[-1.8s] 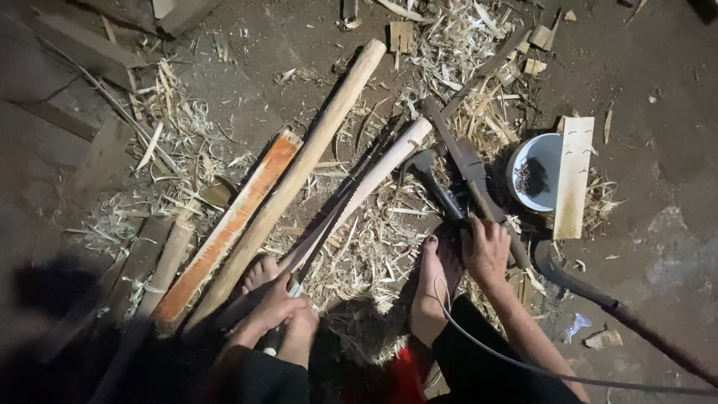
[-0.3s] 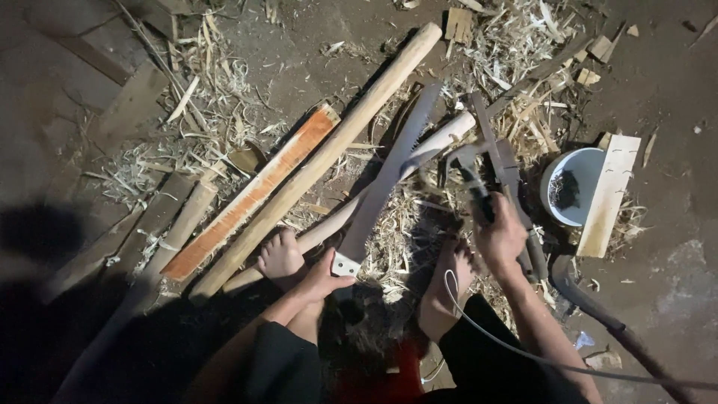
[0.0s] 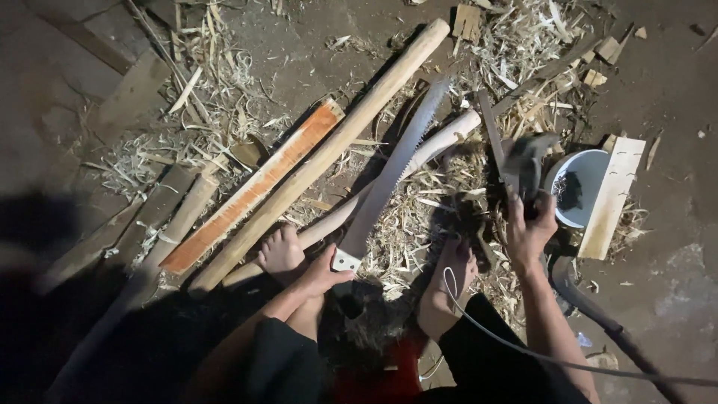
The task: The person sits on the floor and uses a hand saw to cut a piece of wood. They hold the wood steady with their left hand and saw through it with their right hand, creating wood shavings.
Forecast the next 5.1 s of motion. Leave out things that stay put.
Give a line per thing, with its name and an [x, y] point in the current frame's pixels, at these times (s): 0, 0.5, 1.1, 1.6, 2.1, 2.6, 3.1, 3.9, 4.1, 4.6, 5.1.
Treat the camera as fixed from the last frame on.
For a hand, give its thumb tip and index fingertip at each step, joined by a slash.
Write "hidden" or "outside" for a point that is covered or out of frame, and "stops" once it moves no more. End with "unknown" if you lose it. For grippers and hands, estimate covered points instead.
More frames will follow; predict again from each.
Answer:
hand saw: [385, 183] [384, 183] [384, 187] [384, 187] [387, 189] [404, 204] [398, 189] stops
claw hammer: [527, 185] [423, 194] [427, 190] [427, 187] [438, 182] [451, 187] [455, 187] [447, 179] [443, 181] [447, 180] [450, 176]
left hand: [359, 274]/[335, 242] [353, 277]/[337, 252] [357, 283]/[343, 267] [357, 284]/[343, 266] [358, 288]/[342, 267] [358, 294]/[345, 258] [358, 280]/[343, 250] [357, 275]/[345, 264] [357, 282]/[345, 272] [358, 278]/[345, 268] [356, 287]/[348, 268]
right hand: [517, 193]/[530, 199] [422, 211]/[430, 203] [427, 209]/[431, 203] [430, 204]/[435, 198] [439, 197]/[441, 196] [452, 203]/[452, 206] [458, 203]/[455, 199] [451, 193]/[448, 196] [445, 194]/[445, 193] [451, 192]/[447, 194] [455, 187]/[451, 191]

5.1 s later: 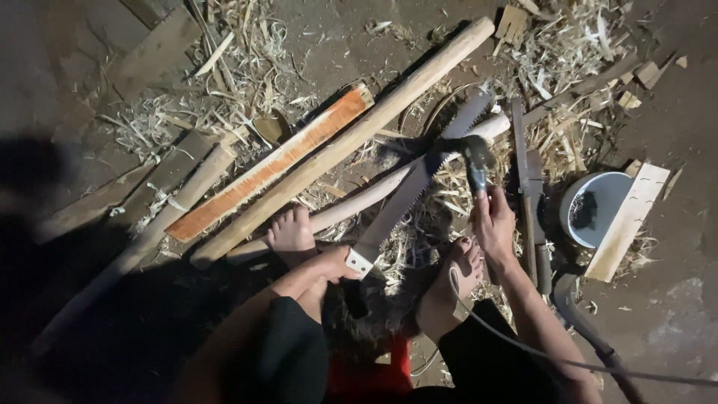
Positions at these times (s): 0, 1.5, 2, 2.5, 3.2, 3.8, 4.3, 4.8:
hand saw: [412, 185] [411, 197] [410, 196] [407, 201] [419, 187] [424, 172] [429, 164] [432, 150]
claw hammer: [478, 180] [480, 181] [496, 170] [484, 176] [497, 169] [486, 174] [480, 179] [479, 171]
left hand: [362, 278]/[355, 258] [300, 214]/[300, 216] [351, 289]/[341, 281] [300, 217]/[299, 216] [366, 263]/[358, 252] [371, 249]/[359, 248] [375, 237]/[359, 239] [381, 226]/[365, 232]
right hand: [482, 191]/[476, 194] [484, 191]/[477, 197] [502, 182]/[490, 187] [488, 184]/[480, 193] [503, 182]/[493, 187] [488, 184]/[479, 193] [483, 191]/[476, 200] [481, 181]/[474, 192]

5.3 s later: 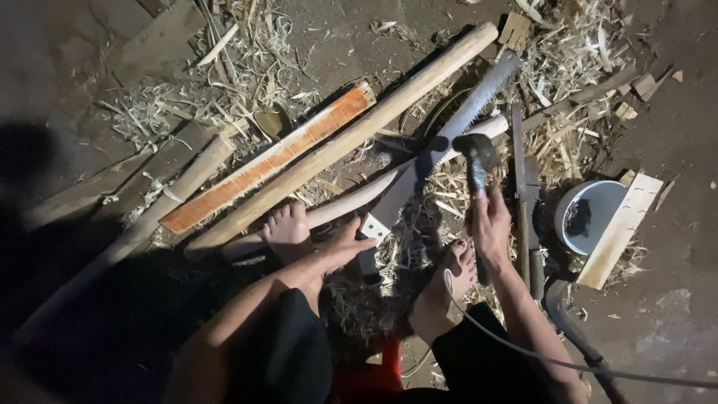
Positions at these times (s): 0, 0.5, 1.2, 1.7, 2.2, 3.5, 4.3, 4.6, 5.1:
hand saw: [431, 154] [438, 154] [448, 141] [451, 134] [451, 128] [452, 118] [452, 114] [452, 112] [436, 140]
claw hammer: [478, 180] [476, 177] [483, 175] [478, 181] [471, 175] [469, 184] [456, 188] [456, 190] [436, 216]
left hand: [371, 240]/[360, 232] [384, 241]/[372, 230] [388, 227]/[372, 224] [389, 218]/[372, 222] [398, 231]/[383, 236] [402, 213]/[387, 212] [410, 201]/[393, 204] [411, 205]/[393, 206] [376, 243]/[362, 244]
right hand: [481, 194]/[473, 197] [479, 188]/[471, 196] [483, 185]/[475, 193] [478, 193]/[470, 199] [472, 186]/[466, 196] [471, 195]/[463, 201] [457, 201]/[453, 206] [456, 205]/[452, 208] [436, 231]/[437, 227]

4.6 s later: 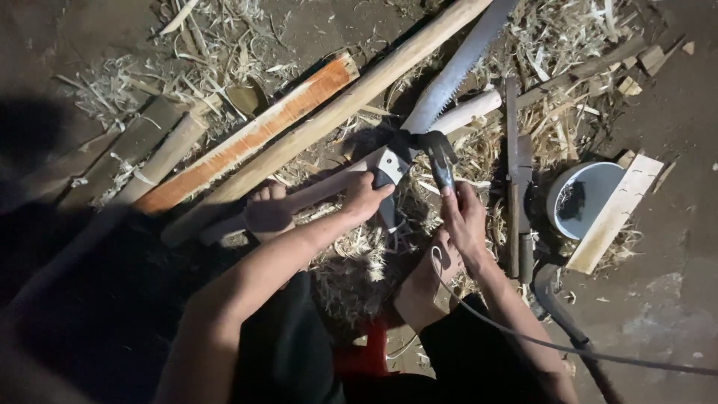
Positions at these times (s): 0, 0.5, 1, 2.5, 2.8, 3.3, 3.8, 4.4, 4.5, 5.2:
hand saw: [443, 90] [426, 120] [405, 130] [451, 133] [469, 128] stops
claw hammer: [443, 175] [421, 202] [485, 217] [498, 231] stops
left hand: [397, 190]/[378, 191] [360, 229]/[346, 230] [353, 242]/[335, 226] [277, 187]/[275, 190] [275, 188]/[274, 189] [272, 205]/[271, 188] [276, 194]/[277, 192] [275, 194]/[276, 191] [274, 193]/[275, 193] [265, 133]/[248, 107]
right hand: [443, 191]/[439, 195] [421, 218]/[423, 214] [479, 229]/[495, 223] [407, 244]/[402, 235] [440, 237]/[433, 227] [444, 229]/[440, 233] [438, 226]/[436, 234] stops

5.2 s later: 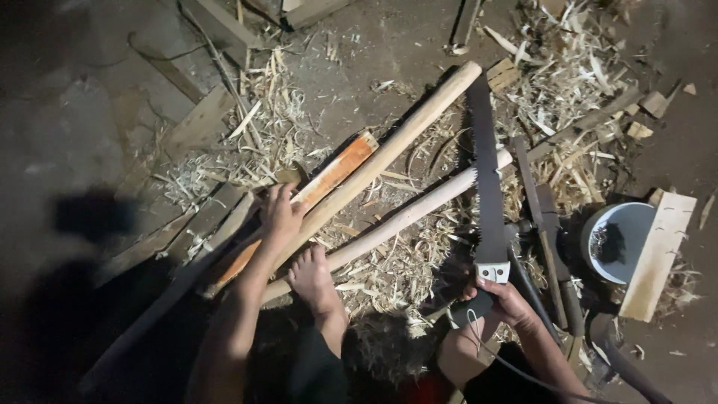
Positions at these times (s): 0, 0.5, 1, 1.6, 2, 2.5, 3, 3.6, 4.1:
hand saw: [488, 180] [488, 180] [491, 181] [506, 186] [579, 157] [478, 160] [464, 169] [446, 174] [477, 162]
orange-faced plank: [294, 213] [298, 217] [301, 216] [304, 220] [319, 238] [346, 236] [345, 244] stops
long thick tan pole: [357, 183] [357, 183] [357, 183] [358, 188] [376, 210] stops
left hand: [307, 205]/[294, 186] [318, 209]/[313, 200] [321, 205]/[313, 198] [336, 220]/[329, 193] [363, 240]/[351, 212] [385, 241]/[367, 210] [391, 247]/[370, 208] [382, 244]/[376, 215] [334, 235]/[328, 215]
right hand: [471, 277]/[469, 285] [472, 276]/[469, 286] [477, 283]/[475, 290] [497, 286]/[494, 303] [531, 276]/[529, 276] [481, 278]/[489, 269] [477, 277]/[484, 272] [468, 275]/[474, 269] [493, 263]/[491, 258]

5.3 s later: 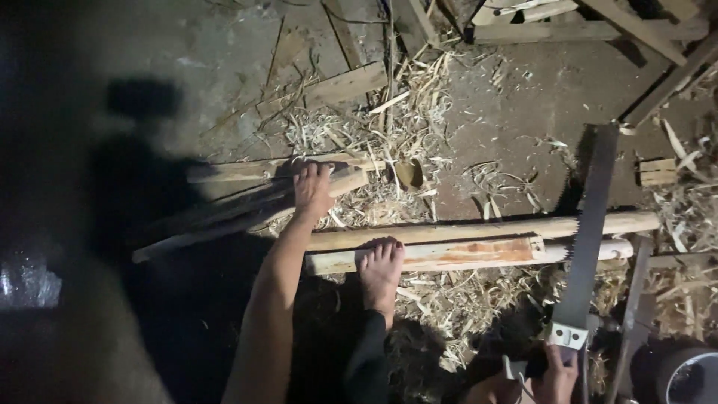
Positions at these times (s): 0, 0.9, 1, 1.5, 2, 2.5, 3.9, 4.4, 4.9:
shorter tapered wooden pole: [252, 217] [331, 212] stops
grey weathered plank: [252, 199] [358, 202] [353, 198] [353, 198] [353, 198] [371, 194] [404, 176] stops
pale plank with brown streaks: [275, 168] [275, 168] [275, 168] [281, 163] [358, 153] [392, 145] stops
wide plank with dark stained end: hidden [222, 199] [222, 199] [222, 199] [222, 199] [222, 199] [291, 173] [385, 156] [385, 156]
left hand: [331, 200]/[326, 169] [408, 208]/[414, 190] [378, 189]/[385, 180] [331, 174]/[333, 150] [414, 171]/[405, 134] [397, 207]/[385, 180] [359, 170]/[356, 144] [381, 223]/[384, 212] [324, 234]/[321, 226]
right hand: [542, 361]/[549, 337] [527, 333]/[533, 336] [528, 332]/[533, 331] [524, 332]/[534, 323] [524, 333]/[532, 324] [525, 332]/[531, 328] [518, 324]/[525, 319] [522, 326]/[531, 319] [524, 328]/[532, 322]

